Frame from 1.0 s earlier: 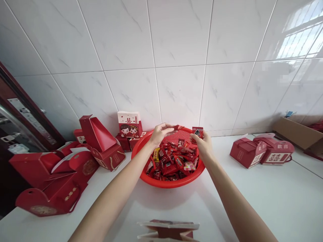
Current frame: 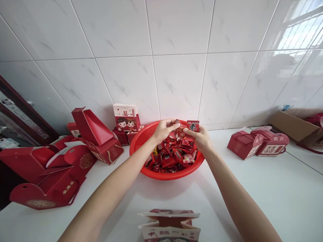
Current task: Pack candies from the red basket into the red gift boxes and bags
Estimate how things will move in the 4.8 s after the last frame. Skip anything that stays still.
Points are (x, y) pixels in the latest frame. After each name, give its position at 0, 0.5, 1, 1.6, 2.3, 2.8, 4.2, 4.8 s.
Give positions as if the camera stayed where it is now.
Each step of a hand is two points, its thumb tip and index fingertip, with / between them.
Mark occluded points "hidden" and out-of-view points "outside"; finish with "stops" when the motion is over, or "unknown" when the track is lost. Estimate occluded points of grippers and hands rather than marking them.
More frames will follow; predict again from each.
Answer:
left hand: (183, 125)/(180, 126) (183, 124)/(182, 127) (183, 125)/(182, 128) (184, 133)/(183, 130) (182, 133)/(183, 128) (181, 129)/(179, 128) (181, 128)/(177, 129) (160, 147)/(165, 145)

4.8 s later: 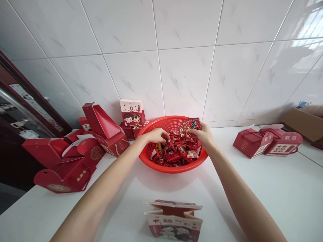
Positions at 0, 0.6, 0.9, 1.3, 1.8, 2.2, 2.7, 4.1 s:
left hand: (164, 142)/(170, 141) (171, 129)/(167, 129) (173, 122)/(170, 123) (177, 130)/(177, 122) (176, 126)/(176, 124) (178, 131)/(177, 122) (179, 130)/(177, 122) (157, 143)/(164, 140)

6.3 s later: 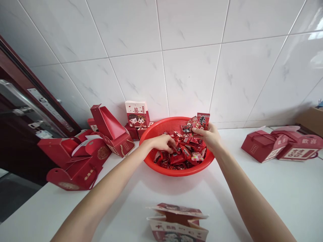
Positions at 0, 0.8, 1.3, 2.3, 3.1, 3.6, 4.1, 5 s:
bunch of large red candy packets: (199, 124) (198, 124) (198, 123) (198, 123) (198, 123) (198, 123) (202, 127) (198, 132)
handful of small red candies: hidden hidden hidden hidden hidden (168, 140) (171, 146) (157, 144)
left hand: (171, 152)/(175, 150) (171, 136)/(174, 134) (179, 150)/(181, 146) (167, 149)/(174, 152) (169, 157)/(171, 154) (169, 151)/(174, 134) (171, 156)/(177, 136) (165, 133)/(162, 134)
right hand: (191, 128)/(196, 124) (191, 128)/(195, 124) (190, 128)/(195, 124) (190, 129)/(195, 125) (190, 129)/(195, 125) (189, 129)/(194, 123) (190, 136)/(196, 129) (184, 144)/(190, 129)

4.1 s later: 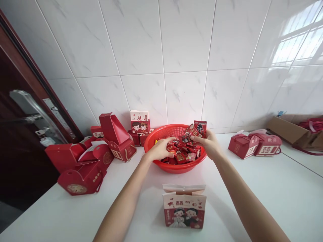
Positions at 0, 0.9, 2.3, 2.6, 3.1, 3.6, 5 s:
wedding gift bag with cartoon couple: (184, 207) (184, 207) (189, 208) (189, 208) (189, 213) (182, 218) (179, 216)
bunch of large red candy packets: (197, 130) (195, 132) (184, 164) (179, 172) (188, 181) (181, 186) hidden
handful of small red candies: (172, 148) (165, 142) (170, 215) (170, 217) (164, 225) (158, 206) (151, 213)
left hand: (172, 156)/(176, 139) (172, 133)/(168, 135) (173, 220)/(181, 211) (170, 220)/(177, 221) (163, 228)/(162, 238) (164, 210)/(158, 219) (157, 217)/(151, 230)
right hand: (189, 136)/(192, 132) (186, 139)/(189, 130) (182, 178)/(185, 178) (179, 182)/(175, 180) (189, 187)/(192, 184) (180, 194)/(188, 193) unknown

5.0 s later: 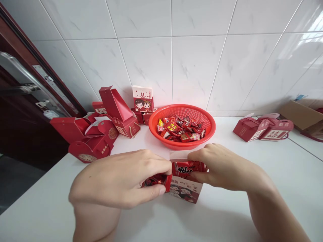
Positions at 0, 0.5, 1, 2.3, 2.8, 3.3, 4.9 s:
wedding gift bag with cartoon couple: (185, 185) (183, 181) (181, 179) (188, 193) (185, 190) (182, 194) (181, 177)
handful of small red candies: (158, 181) (167, 163) (173, 145) hidden hidden (173, 172) hidden
left hand: (164, 184)/(159, 194) (175, 168)/(167, 171) (185, 152)/(185, 144) unknown

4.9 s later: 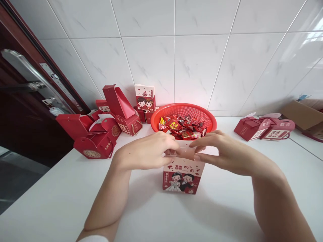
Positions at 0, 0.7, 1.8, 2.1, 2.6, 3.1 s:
wedding gift bag with cartoon couple: (182, 171) (189, 159) (192, 144) (192, 146) (195, 150) (195, 143)
left hand: (175, 156)/(179, 161) (179, 144)/(187, 140) (185, 119)/(183, 111) (181, 119)/(181, 111) (183, 123)/(185, 117) (184, 119)/(186, 113)
right hand: (194, 155)/(189, 152) (200, 143)/(199, 140) (209, 118)/(204, 115) (209, 121)/(200, 109) (206, 124)/(202, 119) (205, 119)/(197, 114)

